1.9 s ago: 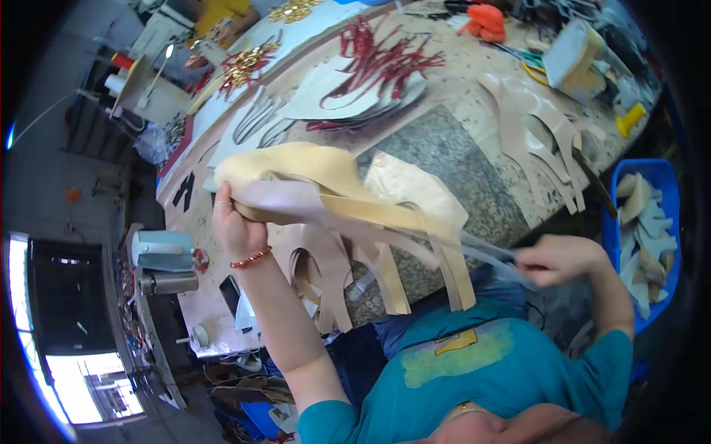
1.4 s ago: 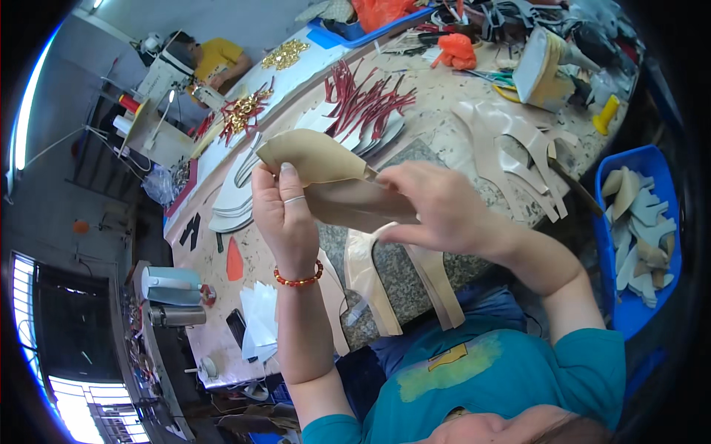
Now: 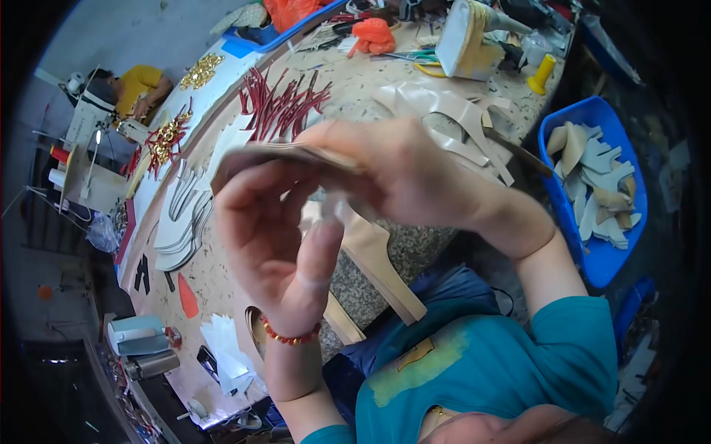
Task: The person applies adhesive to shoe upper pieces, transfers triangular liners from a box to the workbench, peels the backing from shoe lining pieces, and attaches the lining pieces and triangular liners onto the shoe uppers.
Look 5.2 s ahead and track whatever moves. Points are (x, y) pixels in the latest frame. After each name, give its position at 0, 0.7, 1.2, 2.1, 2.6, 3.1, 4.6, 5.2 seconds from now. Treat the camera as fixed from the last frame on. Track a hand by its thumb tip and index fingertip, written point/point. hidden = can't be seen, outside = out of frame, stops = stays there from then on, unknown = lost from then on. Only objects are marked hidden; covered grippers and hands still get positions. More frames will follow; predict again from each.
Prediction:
stack of beige shoe linings: (294, 158) (441, 107) stops
stack of beige shoe linings: (364, 239) (339, 227) (371, 250) (327, 216) (358, 211) (333, 212) (341, 230) (341, 230)
left hand: (318, 223)/(253, 168) (307, 238)/(281, 220) (332, 237)/(314, 209) (331, 382)/(329, 363) (332, 228)/(310, 217) (315, 243)/(308, 225) (320, 246)/(316, 228) (318, 247)/(316, 229)
right hand: (327, 174)/(315, 145) (371, 200)/(345, 177) (312, 237)/(307, 228) (342, 239)/(328, 229) unknown

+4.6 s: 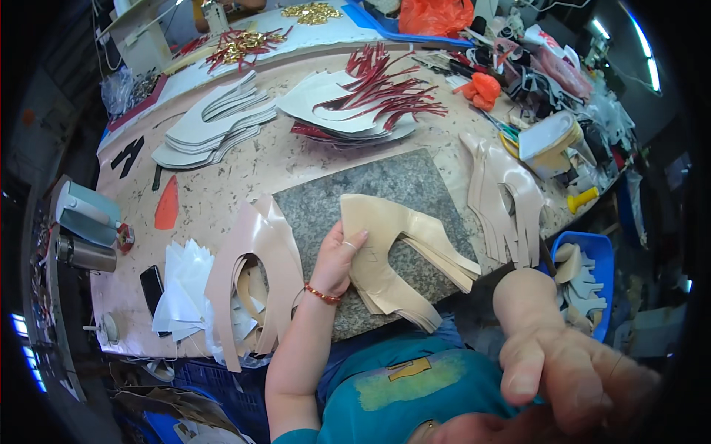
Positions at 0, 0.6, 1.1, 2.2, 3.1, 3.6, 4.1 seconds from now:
stack of beige shoe linings: (389, 228) (390, 228) (392, 227) (386, 272) (383, 276) (382, 275) (387, 256)
left hand: (367, 231)/(368, 213) (364, 231)/(366, 214) (365, 231)/(362, 215) (361, 236)/(359, 226) (346, 229)/(353, 234) (346, 221)/(353, 220) (336, 219)/(333, 223)

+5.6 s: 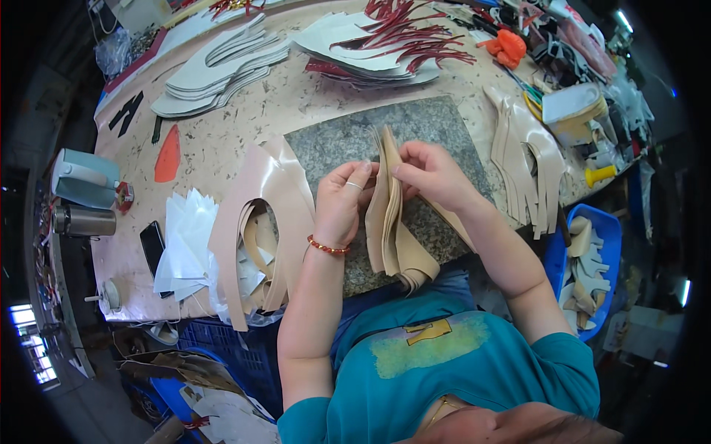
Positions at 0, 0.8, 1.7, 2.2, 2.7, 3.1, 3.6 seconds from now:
stack of beige shoe linings: (391, 211) (391, 213) (409, 221) (596, 205) (532, 152) (509, 137) (516, 139)
small stack of glossy beige linings: hidden hidden hidden (376, 172) (344, 206) (271, 194) (269, 198)
pile of pinkish beige linings: (264, 194) (264, 194) (264, 194) (264, 194) (262, 222) (261, 243) (252, 220)
left hand: (365, 163)/(376, 166) (387, 188)/(379, 182) (382, 196)/(383, 181) (346, 176)/(341, 148) (296, 220)/(280, 161) (250, 185)/(237, 151) (246, 190)/(240, 174)
right hand: (390, 168)/(393, 172) (401, 180)/(397, 180) (389, 194)/(395, 177) (604, 219)/(602, 196) unknown

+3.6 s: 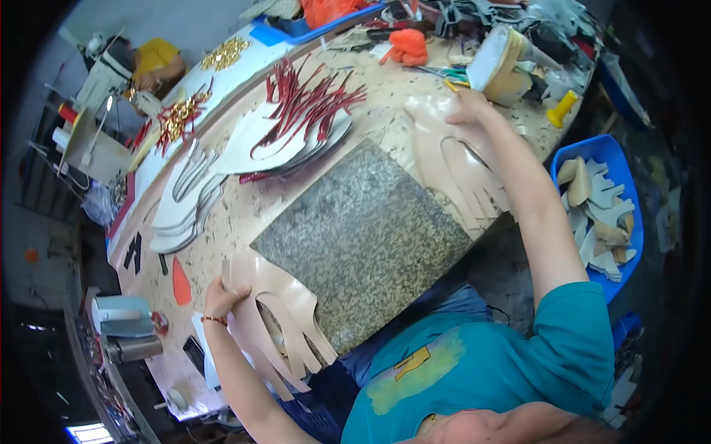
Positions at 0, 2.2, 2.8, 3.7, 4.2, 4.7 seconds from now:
stack of beige shoe linings: (453, 135) (414, 137) stops
pile of pinkish beige linings: (261, 311) (476, 103) stops
crumpled translucent plastic: hidden (460, 208) (460, 208) (460, 208) (460, 208) (443, 262)
red shoe upper with white backing: hidden hidden hidden (225, 150) (324, 283) (332, 283)
left hand: (247, 290)/(238, 278) (229, 296)/(199, 272) (205, 221)/(205, 200) (175, 176)/(164, 165) (305, 267)/(270, 230) (417, 195)/(411, 162)
right hand: (449, 118)/(461, 92) outside outside (315, 181)/(297, 167) (396, 195)/(370, 166) (435, 237)/(437, 234)

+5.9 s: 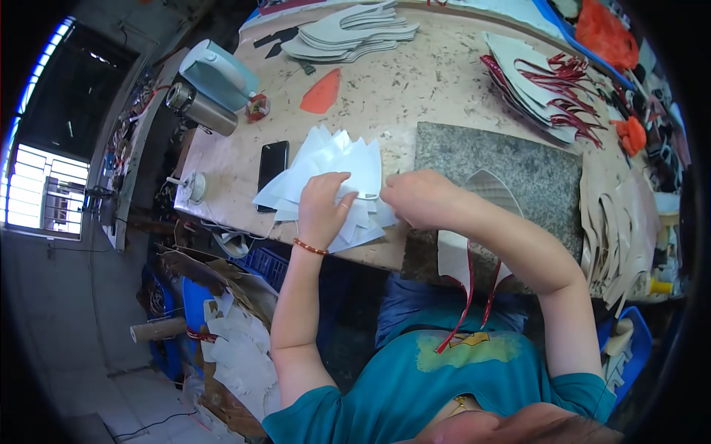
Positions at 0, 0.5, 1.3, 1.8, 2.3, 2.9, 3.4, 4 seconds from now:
red shoe upper with white backing: (480, 205) (480, 205) (480, 205) (480, 205) (480, 205) (480, 205) (480, 205) (468, 228)
white triangular liner: (361, 183) (371, 189) (587, 176) (513, 176) (497, 248) (495, 298) (502, 213) (474, 196)
left hand: (350, 193)/(345, 176) (350, 208)/(316, 182) (314, 164)/(290, 156) (488, 186)/(494, 171) (497, 231)/(489, 206) (452, 258)/(440, 235) (448, 214)/(454, 198) (460, 199)/(468, 182)
right hand: (403, 212)/(399, 202) (367, 167)/(366, 163) (612, 195)/(609, 188) (512, 223)/(518, 199) (514, 234)/(511, 217) (510, 279)/(502, 272) (528, 190)/(519, 190) (487, 193)/(494, 190)

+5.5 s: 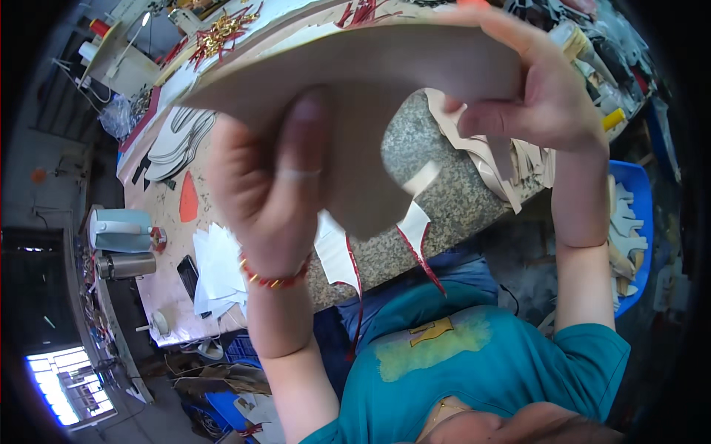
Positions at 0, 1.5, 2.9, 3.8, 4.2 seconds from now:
red shoe upper with white backing: (339, 250) (365, 322) (339, 250) (222, 175) (215, 173)
single beige shoe lining: (355, 94) (362, 199) (331, 240) hidden hidden
left hand: (306, 111)/(299, 80) (333, 210)/(340, 183) (394, 233)/(395, 211) (209, 152)/(190, 141) (275, 64)/(268, 65)
right hand: (465, 116)/(425, 33) (486, 241)/(465, 226) (398, 152)/(409, 138) (401, 131)/(404, 119) (387, 155)/(389, 146)

